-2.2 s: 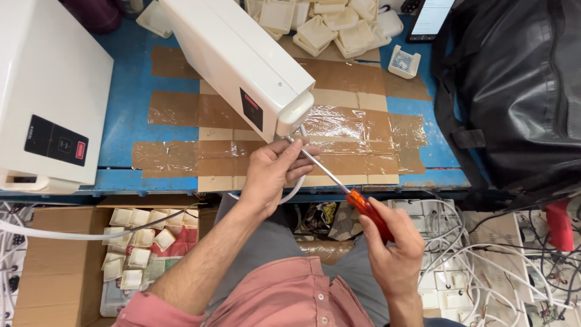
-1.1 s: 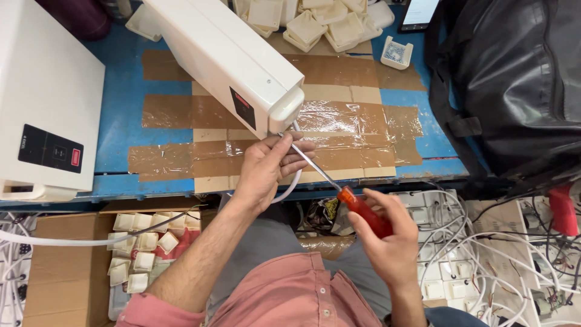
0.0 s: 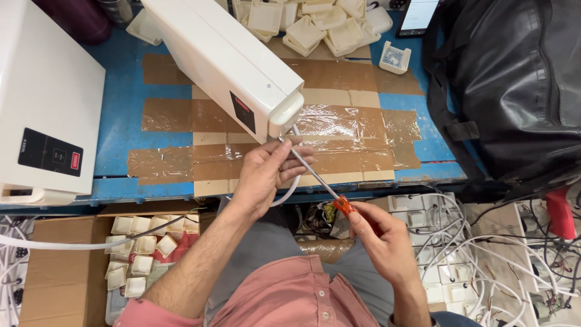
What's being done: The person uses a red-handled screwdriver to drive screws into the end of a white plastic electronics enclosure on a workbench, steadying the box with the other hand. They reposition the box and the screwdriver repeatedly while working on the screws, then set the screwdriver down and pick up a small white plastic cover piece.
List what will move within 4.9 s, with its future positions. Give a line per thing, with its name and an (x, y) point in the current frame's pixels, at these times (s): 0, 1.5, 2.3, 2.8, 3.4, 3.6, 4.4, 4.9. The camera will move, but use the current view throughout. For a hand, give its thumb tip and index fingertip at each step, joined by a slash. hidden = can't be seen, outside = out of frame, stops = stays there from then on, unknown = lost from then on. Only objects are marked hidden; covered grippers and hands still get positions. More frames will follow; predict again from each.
red-handled screwdriver: (341, 203) (343, 207) (340, 209) (342, 209) (342, 207) (343, 208) (334, 212) (333, 207)
left hand: (285, 144)/(301, 142) (284, 144)/(298, 146) (283, 145)/(298, 147) (283, 145)/(298, 146) (282, 144)/(298, 145) (281, 144)/(297, 145) (283, 143)/(294, 146) (276, 146)/(289, 149)
right hand: (353, 217)/(348, 205) (353, 223)/(350, 206) (348, 226)/(346, 207) (345, 227)/(349, 206) (345, 225)/(353, 201) (346, 223)/(351, 203) (349, 222)/(336, 211) (331, 222)/(339, 199)

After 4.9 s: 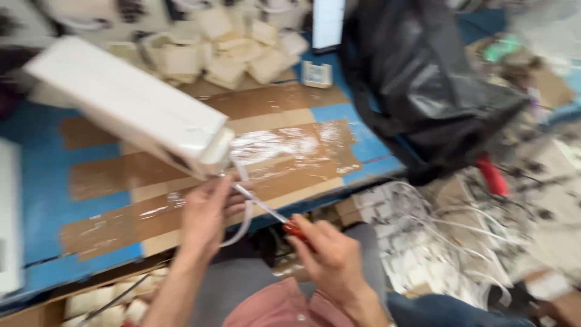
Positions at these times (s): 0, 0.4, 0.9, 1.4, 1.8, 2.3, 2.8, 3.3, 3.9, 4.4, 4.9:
red-handled screwdriver: (291, 226) (306, 228) (303, 225) (304, 224) (303, 225) (300, 225) (302, 216) (307, 219) (308, 213) (300, 225) (306, 220)
white electronics enclosure: (133, 106) (133, 106) (133, 106) (139, 122) (138, 123) (141, 126) (143, 119) (147, 118) (156, 111) (150, 118) (154, 118)
left hand: (228, 179)/(242, 179) (242, 180)/(256, 180) (198, 127)/(193, 113) (220, 114)/(211, 126) (217, 113)/(207, 122) (218, 118)/(207, 126) (217, 112)/(210, 118) (216, 113)/(210, 121) (221, 108)/(217, 115) (215, 112)/(211, 118) (217, 110)/(211, 118)
right hand: (293, 241)/(295, 217) (320, 238)/(308, 225) (319, 226)/(300, 231) (304, 235)/(304, 215) (322, 227)/(305, 216) (301, 233)/(306, 213) (304, 223)/(311, 206) (315, 227)/(307, 212) (307, 220)/(311, 207) (315, 227)/(299, 220) (318, 222)/(314, 229)

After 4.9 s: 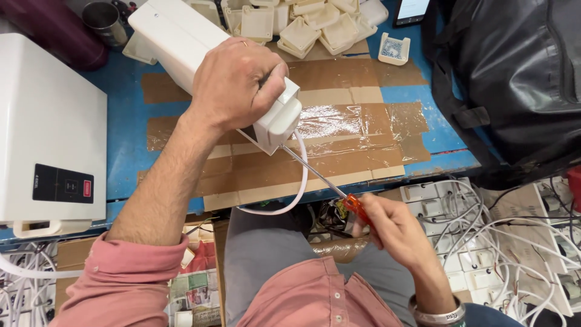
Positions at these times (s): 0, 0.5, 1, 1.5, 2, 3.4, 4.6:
red-handled screwdriver: (350, 202) (348, 202) (349, 200) (343, 189) (349, 192) stops
left hand: (280, 71)/(272, 80) (278, 72)/(271, 80) (279, 72)/(271, 78) (260, 146)/(265, 148) (291, 149)/(300, 149) (287, 145)/(304, 144) (284, 145)/(299, 138)
right hand: (363, 206)/(358, 212) (358, 207)/(349, 205) (358, 208)/(352, 197) (341, 201)/(350, 184) (373, 200)/(361, 201) (365, 209)/(360, 196) (373, 205)/(362, 199)

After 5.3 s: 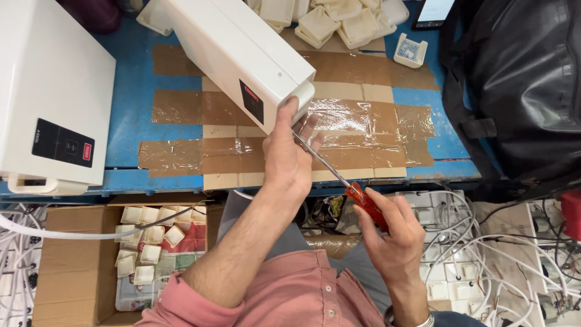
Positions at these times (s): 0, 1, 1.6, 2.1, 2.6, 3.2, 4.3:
right hand: (358, 207)/(370, 187) (359, 205)/(366, 184) (360, 209)/(369, 186) (363, 209)/(371, 189) (360, 208)/(376, 189) (371, 206)/(368, 194) (365, 201)/(362, 191)

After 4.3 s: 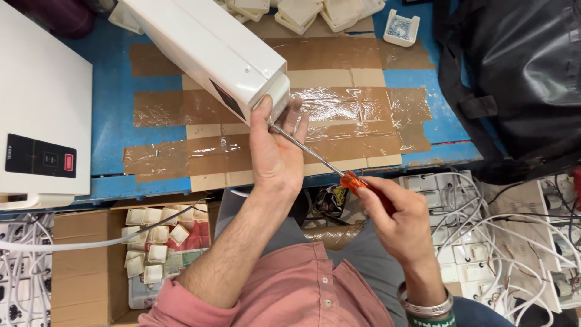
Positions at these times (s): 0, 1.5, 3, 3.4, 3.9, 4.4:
white electronics enclosure: (206, 49) (205, 46) (216, 59) (211, 50) (198, 48) (200, 37)

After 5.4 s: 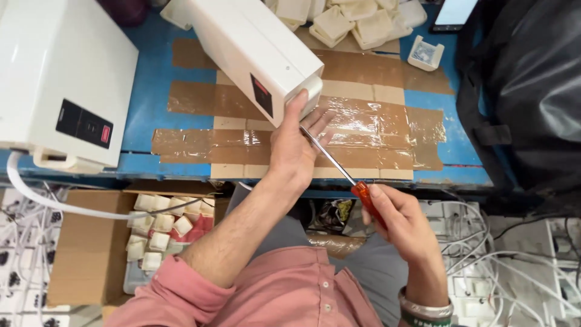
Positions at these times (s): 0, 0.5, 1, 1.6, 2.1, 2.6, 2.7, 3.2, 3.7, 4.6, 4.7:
red-handled screwdriver: (360, 189) (365, 189) (367, 186) (358, 197) (359, 197) (362, 199) (362, 198) (363, 199) (367, 202) stops
white electronics enclosure: (250, 49) (257, 47) (256, 48) (253, 31) (251, 34) (257, 39) (255, 39) (253, 35) (258, 40) stops
left hand: (302, 97)/(308, 95) (304, 99)/(312, 99) (302, 101)/(311, 102) (305, 99)/(314, 99) (299, 103)/(310, 104) (307, 100)/(317, 105) (307, 100)/(316, 105) (308, 99)/(315, 103) (307, 102)/(312, 110) stops
right hand: (377, 192)/(366, 203) (360, 197)/(368, 178) (372, 198)/(374, 184) (365, 208)/(355, 199) (360, 209)/(365, 189) (366, 207)/(363, 193) (366, 209)/(364, 193) (363, 207)/(367, 188) (361, 218)/(373, 190) (378, 217)/(388, 191) (390, 212)/(411, 182)

